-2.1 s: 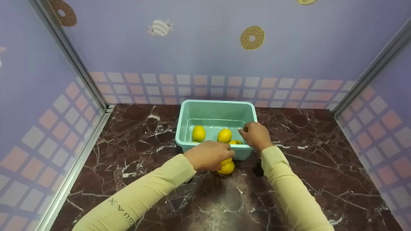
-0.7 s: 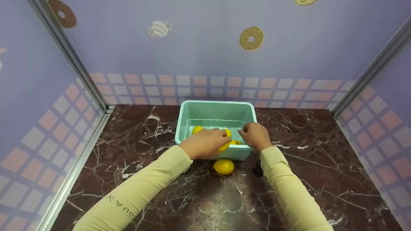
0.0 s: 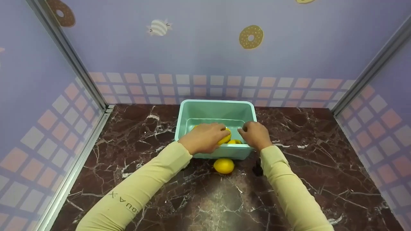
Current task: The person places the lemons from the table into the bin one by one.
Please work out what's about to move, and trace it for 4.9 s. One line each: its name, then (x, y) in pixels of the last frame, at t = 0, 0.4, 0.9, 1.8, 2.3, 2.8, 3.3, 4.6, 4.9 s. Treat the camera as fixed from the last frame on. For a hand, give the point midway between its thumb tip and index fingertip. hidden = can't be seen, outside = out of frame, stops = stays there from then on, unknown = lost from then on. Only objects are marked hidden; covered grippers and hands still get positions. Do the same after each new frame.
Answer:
yellow lemon: (223, 138) (223, 136) (222, 133) (221, 129) (221, 127) (221, 127) (233, 131) stops
left hand: (219, 138) (220, 136) (221, 132) (221, 128) (221, 127) (221, 126) (221, 126) (222, 139) (220, 142)

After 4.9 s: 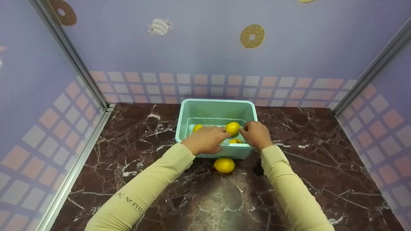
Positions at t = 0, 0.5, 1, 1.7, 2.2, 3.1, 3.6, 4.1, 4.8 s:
yellow lemon: (224, 165) (224, 165) (224, 165) (224, 165) (224, 165) (226, 166) (227, 166) (228, 166) (228, 174)
left hand: (221, 142) (221, 146) (226, 151) (224, 158) (224, 162) (226, 169) (227, 169) (226, 171) (230, 179)

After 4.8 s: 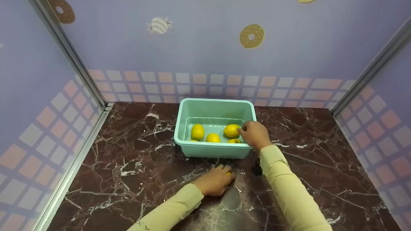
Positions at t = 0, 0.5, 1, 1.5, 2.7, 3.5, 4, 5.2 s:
left hand: (229, 179) (228, 179) (229, 178) (228, 176) (224, 176) (224, 174) (225, 170) (224, 167)

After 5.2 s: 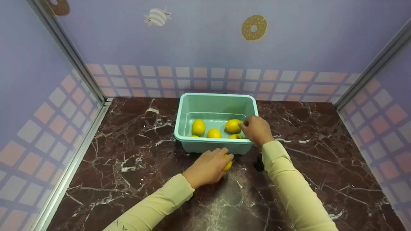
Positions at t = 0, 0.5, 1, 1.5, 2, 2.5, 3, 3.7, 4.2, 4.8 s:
yellow lemon: (225, 164) (225, 162) (226, 160) (227, 158) (227, 153) (226, 148) (224, 143) (222, 137) (221, 132) (224, 127)
left hand: (225, 163) (225, 162) (225, 161) (227, 158) (228, 154) (227, 148) (226, 143) (223, 137) (224, 130) (226, 127)

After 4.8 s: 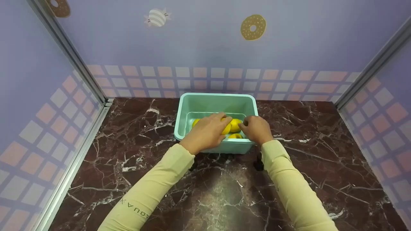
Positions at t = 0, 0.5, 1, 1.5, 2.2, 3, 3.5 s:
yellow lemon: (223, 126) (223, 124) (222, 121) (220, 117) (218, 113) (220, 111) (219, 122)
left hand: (226, 126) (226, 122) (224, 121) (222, 116) (221, 112) (222, 110) (222, 106)

